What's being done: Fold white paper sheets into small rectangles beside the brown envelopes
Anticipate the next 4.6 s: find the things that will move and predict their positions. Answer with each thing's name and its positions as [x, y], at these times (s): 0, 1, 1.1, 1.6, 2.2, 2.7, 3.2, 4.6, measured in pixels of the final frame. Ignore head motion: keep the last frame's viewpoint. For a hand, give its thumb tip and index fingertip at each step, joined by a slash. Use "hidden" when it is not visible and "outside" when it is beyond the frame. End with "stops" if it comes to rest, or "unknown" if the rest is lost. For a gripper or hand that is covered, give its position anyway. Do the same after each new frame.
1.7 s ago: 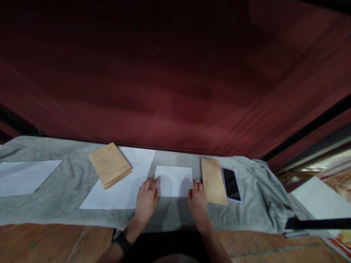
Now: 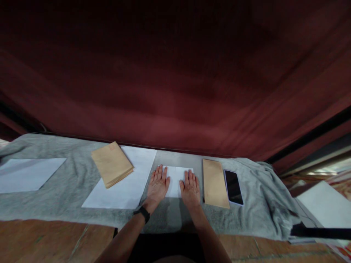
left hand: [167, 178]/[164, 168] [167, 181]/[165, 170] [166, 183]/[163, 172] [171, 193]/[174, 182] [173, 186]/[174, 175] [180, 179]/[180, 169] [178, 186]/[179, 175] [169, 197]/[171, 183]
right hand: [182, 182]/[186, 172] [184, 184]/[188, 173] [184, 184]/[188, 173] [174, 185]/[175, 176] [180, 185]/[184, 174] [180, 185]/[183, 175] [182, 185]/[183, 175] [177, 199]/[177, 186]

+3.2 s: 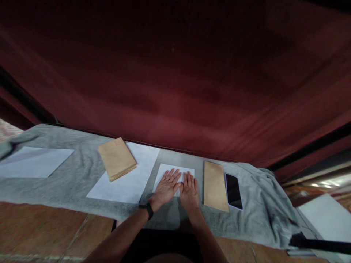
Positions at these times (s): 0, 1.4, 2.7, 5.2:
left hand: [179, 185]/[181, 175] [170, 195]/[172, 182] [179, 182]/[179, 172] [160, 182]/[158, 166]
right hand: [182, 185]/[184, 174] [178, 198]/[178, 185] [182, 180]/[184, 171] [191, 197]/[187, 199]

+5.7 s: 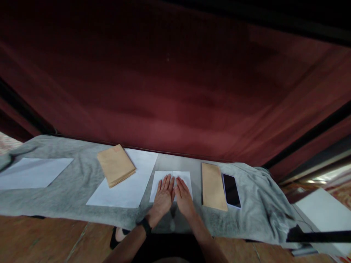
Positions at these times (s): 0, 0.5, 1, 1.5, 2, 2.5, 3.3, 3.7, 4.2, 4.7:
left hand: [171, 190]/[174, 178] [168, 186]/[165, 175] [174, 191]/[174, 179] [173, 200]/[176, 188] [170, 189]/[168, 178] [175, 184]/[175, 174] [170, 189]/[166, 178] [164, 182]/[164, 174] [163, 180]/[162, 180] [162, 193]/[159, 195]
right hand: [177, 188]/[175, 180] [177, 182]/[179, 173] [183, 183]/[186, 174] [174, 186]/[173, 177] [181, 186]/[184, 176] [182, 187]/[184, 177] [182, 201]/[188, 188] [183, 201]/[188, 189] [190, 203]/[188, 190] [190, 210]/[182, 195]

